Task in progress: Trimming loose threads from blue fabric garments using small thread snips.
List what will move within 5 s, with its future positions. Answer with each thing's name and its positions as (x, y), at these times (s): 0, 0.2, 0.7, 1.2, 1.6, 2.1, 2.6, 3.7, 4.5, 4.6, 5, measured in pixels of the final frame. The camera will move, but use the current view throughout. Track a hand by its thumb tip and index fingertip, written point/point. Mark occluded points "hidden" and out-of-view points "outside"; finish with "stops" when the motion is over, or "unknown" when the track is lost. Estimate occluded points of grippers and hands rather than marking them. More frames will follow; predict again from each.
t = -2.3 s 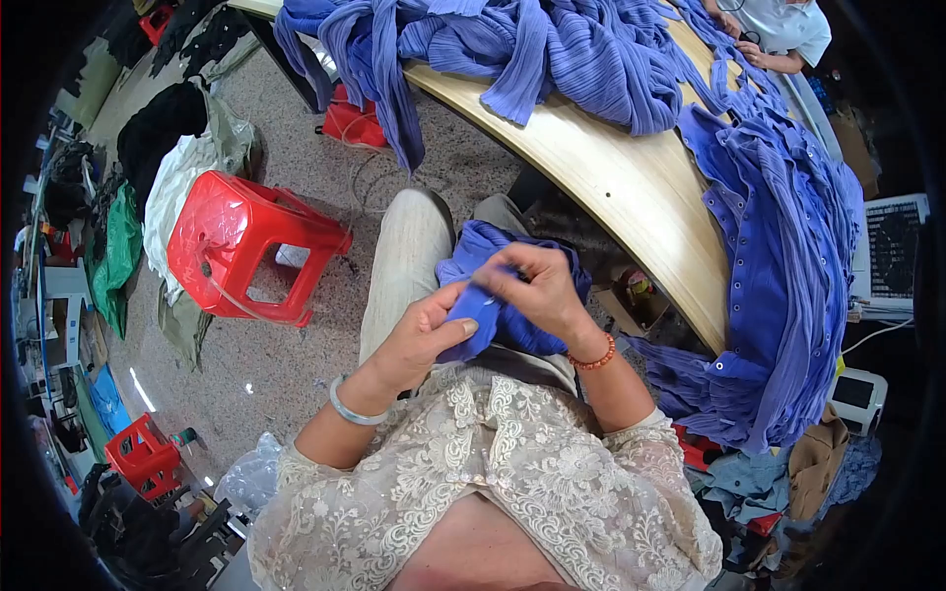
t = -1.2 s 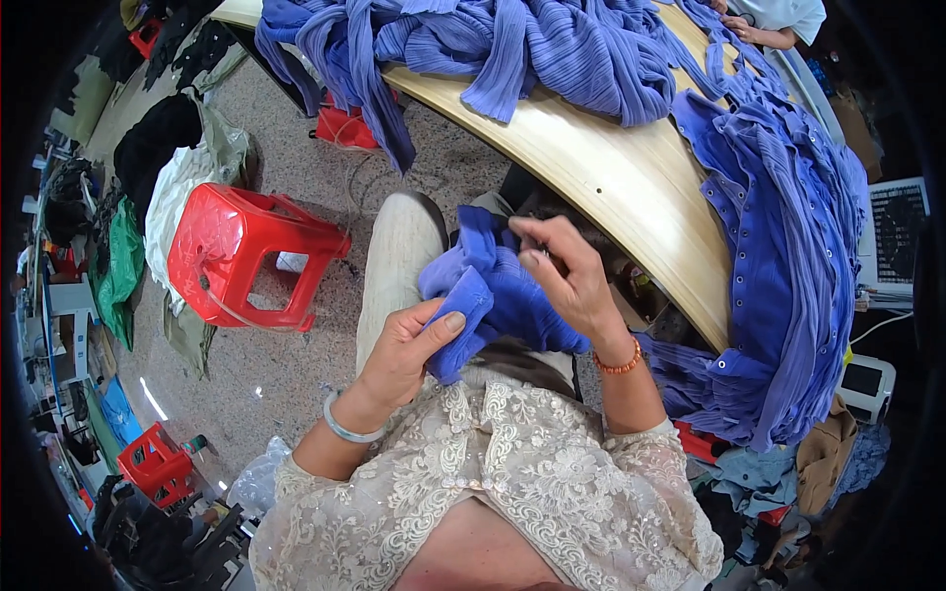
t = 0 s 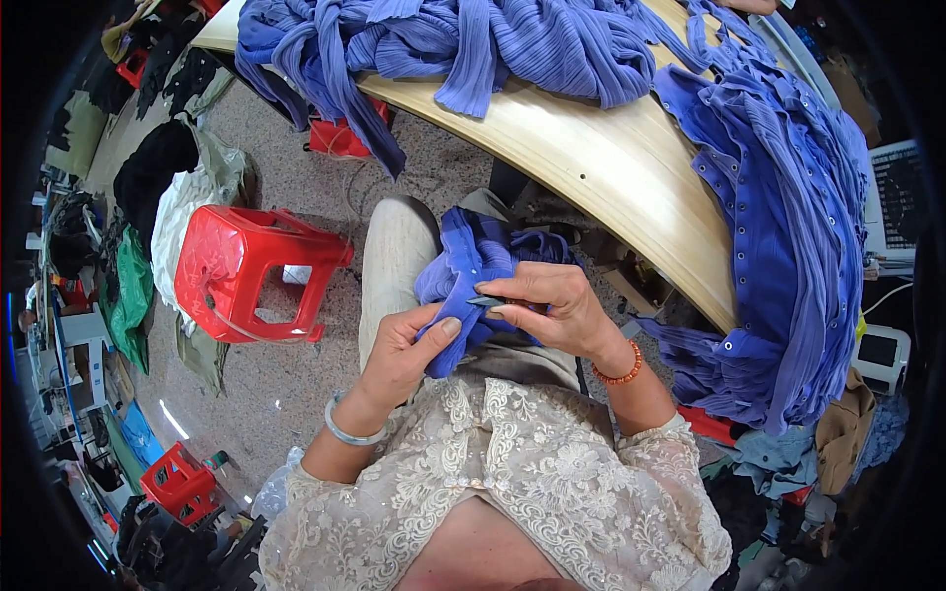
blue pleated garment: (476, 273) (475, 280) (488, 291) (469, 276) (466, 282) (479, 282) (475, 273) (472, 257) stops
small black thread snips: (498, 303) (520, 288) (563, 228) (485, 301) (502, 284) (517, 235) (521, 266) (485, 291) (494, 304) (493, 301) (490, 308)
left hand: (453, 321)/(474, 309) (447, 313)/(475, 305) (430, 306)/(460, 305) (427, 302)/(453, 294) (437, 302)/(467, 296) (454, 325)/(472, 314) (443, 299)/(466, 289) (445, 295)/(470, 296) (441, 289)/(466, 295) stops
right hand: (500, 317)/(487, 286) (505, 305)/(497, 270) (538, 232)/(540, 233) (486, 310)/(477, 278) (475, 299)/(471, 272) (493, 249)/(497, 252) (503, 272)/(494, 234) (493, 304)/(485, 275) (500, 322)/(493, 288) (505, 313)/(494, 284) (489, 326)/(485, 292)

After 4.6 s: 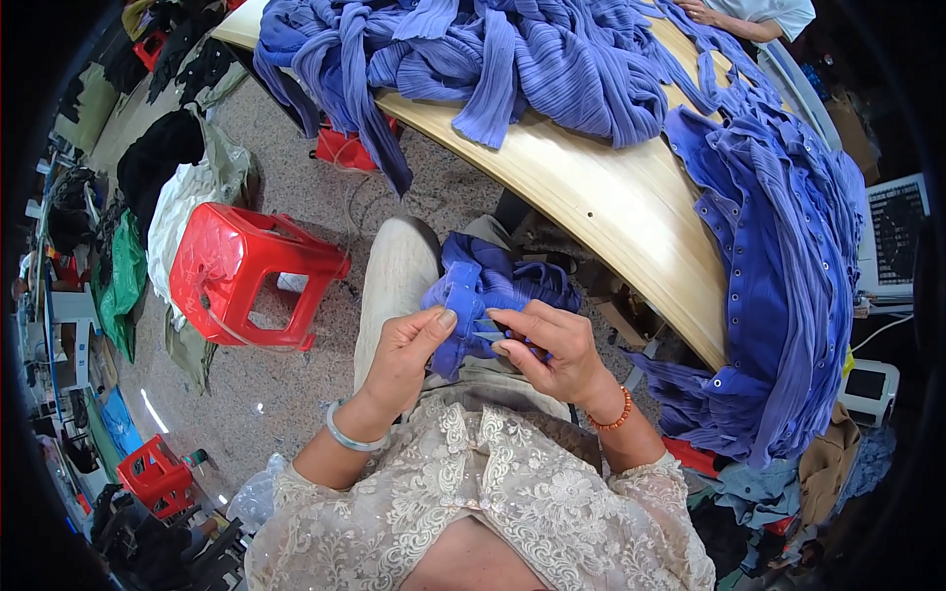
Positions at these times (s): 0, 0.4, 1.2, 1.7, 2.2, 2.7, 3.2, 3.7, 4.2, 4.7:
small black thread snips: (497, 331) (493, 338) (507, 334) (548, 300) (477, 338) (518, 332) (484, 327) (485, 327) (505, 305) (505, 255)
left hand: (447, 316)/(473, 323) (445, 312)/(471, 317) (449, 312)/(475, 315) (439, 308)/(467, 307) (449, 314)/(466, 321) (443, 303)/(465, 306) (445, 308)/(469, 307) (448, 307)/(469, 305) (454, 303)/(475, 299) (468, 336)/(460, 302)
right hand: (506, 343)/(499, 315) (490, 355)/(489, 322) (480, 353)/(495, 314) (530, 294)/(531, 296) (485, 339)/(482, 319) (506, 350)/(509, 322) (489, 342)/(489, 315) (492, 339)/(492, 312) (474, 312)/(482, 313) (484, 262)/(496, 283)

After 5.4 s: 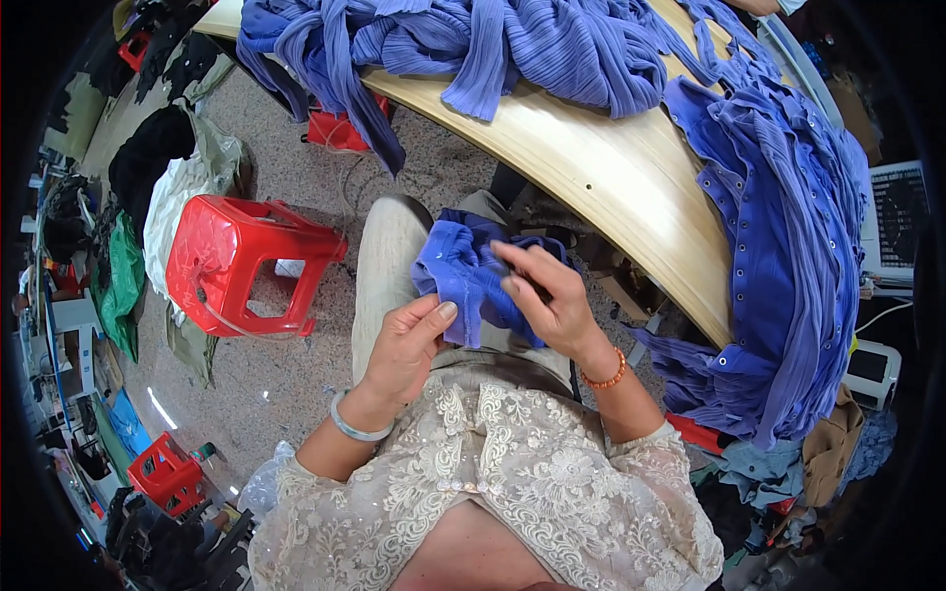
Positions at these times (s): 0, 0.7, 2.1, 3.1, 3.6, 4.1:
small black thread snips: (517, 276) (479, 302) (479, 299) (483, 306) (488, 308) (490, 315)
right hand: (509, 284)/(502, 247) (486, 315)/(484, 281) (486, 315)/(484, 283) (492, 318)/(483, 289) (496, 324)/(487, 296) (495, 327)/(484, 306)

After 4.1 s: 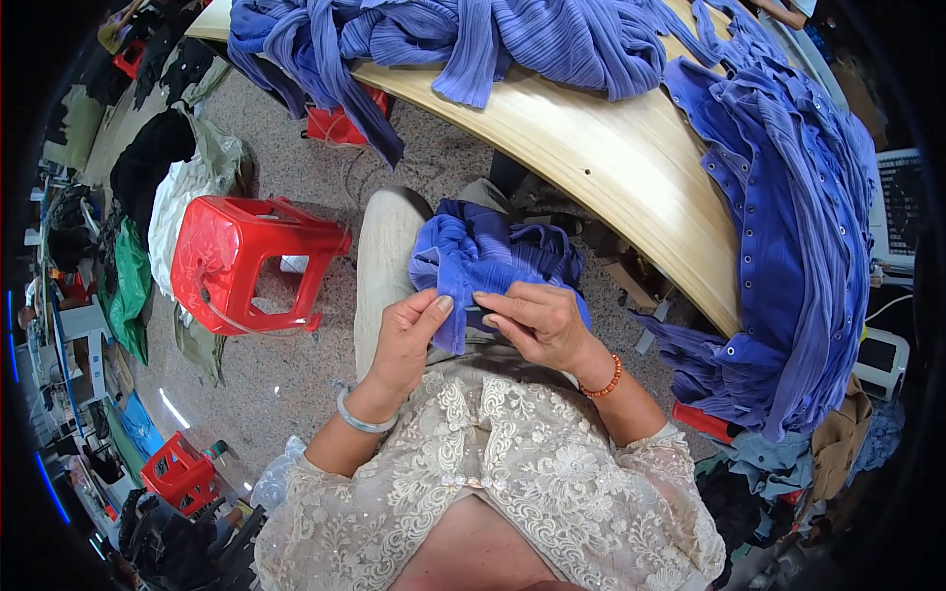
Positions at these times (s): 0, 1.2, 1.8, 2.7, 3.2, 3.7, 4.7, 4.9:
blue pleated garment: (485, 262) (482, 259) (472, 253) (440, 267) (436, 284) (428, 289) (444, 265) (446, 265)
small black thread snips: (489, 307) (495, 309) (499, 283) (475, 305) hidden hidden (461, 309) (452, 313)
left hand: (447, 302)/(465, 296) (445, 299)/(463, 294) (445, 288)/(461, 294) (448, 267)/(457, 266) (419, 285)/(428, 284) (404, 272)/(415, 275) (401, 300)/(419, 307) (412, 310)/(427, 316)
right hand: (494, 319)/(482, 298) (489, 334)/(493, 302) (495, 296)/(497, 279) (448, 311)/(460, 297) (426, 283)/(441, 282) (405, 274)/(418, 271) (471, 321)/(459, 293) (463, 325)/(451, 296)

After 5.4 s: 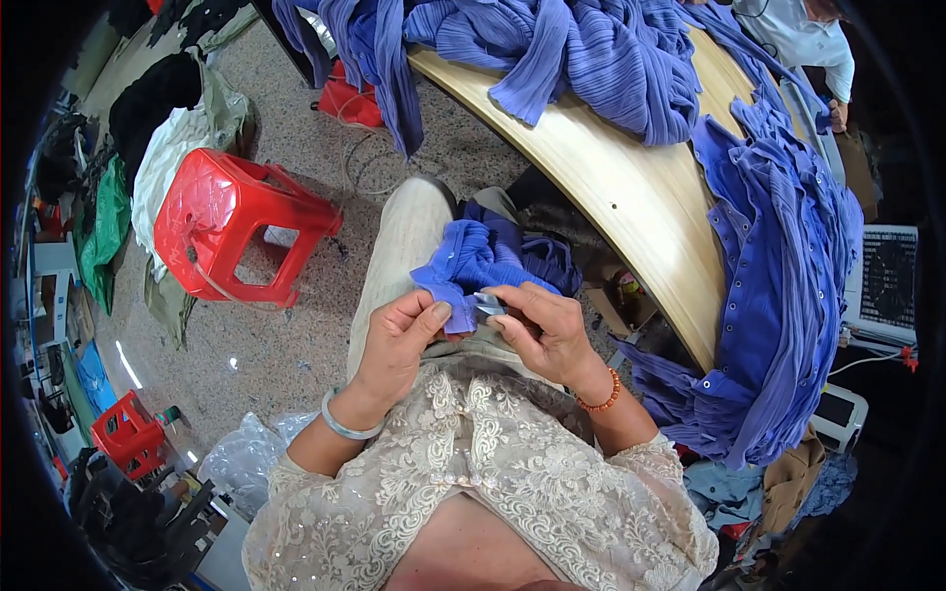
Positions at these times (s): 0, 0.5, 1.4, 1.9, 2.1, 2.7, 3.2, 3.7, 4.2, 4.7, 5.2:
blue pleated garment: (485, 266) (489, 265) (451, 307) (461, 312) (467, 312) (467, 262) (449, 272) (482, 329) (451, 349) (495, 338) (497, 369)
small black thread snips: (492, 304) (485, 302) (465, 272) (468, 260) (459, 246) (462, 344) (496, 316) (467, 278) (466, 278) hidden hidden
left hand: (440, 308)/(457, 309) (439, 301)/(459, 304) (393, 322)/(411, 320) (431, 322)/(442, 314) (431, 325)/(451, 312) (418, 308)/(441, 306) (418, 297)/(437, 298) (447, 313)/(449, 320) (408, 340)/(422, 334) (491, 324)/(479, 257) (537, 286)/(546, 260)
right hand: (494, 323)/(491, 296) (495, 319)/(490, 295) (444, 288)/(432, 256) (439, 272)/(443, 273) (437, 267)/(445, 262) (481, 320)/(458, 310) (495, 314)/(480, 303) (458, 303)/(445, 281) (440, 296)/(437, 289) (670, 313)/(613, 307) unknown

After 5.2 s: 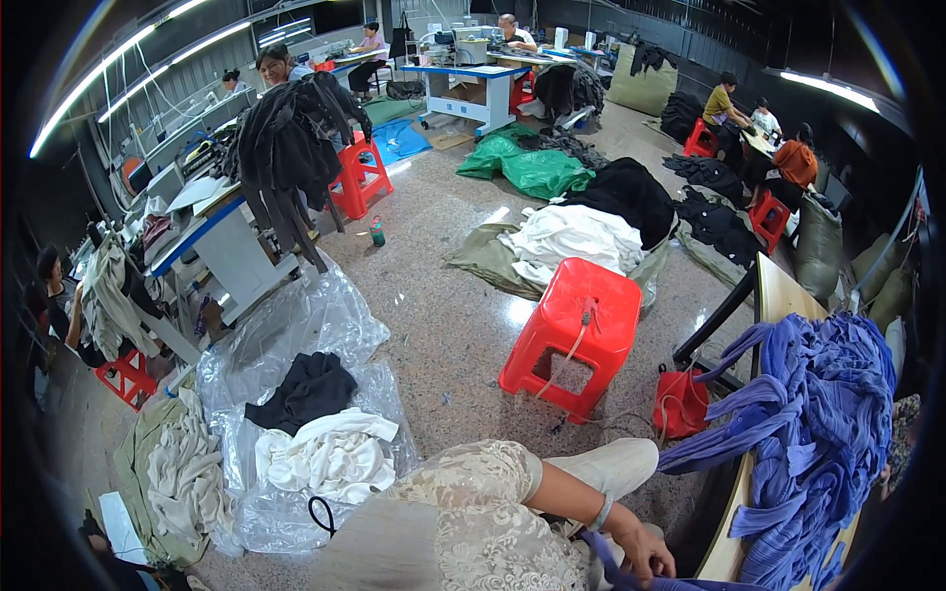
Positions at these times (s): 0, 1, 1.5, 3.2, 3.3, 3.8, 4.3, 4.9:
blue pleated garment: (628, 578) (776, 569) outside hidden hidden hidden hidden hidden
left hand: (648, 580)/(658, 578) (808, 380)/(825, 376) (795, 503)/(831, 478) unknown

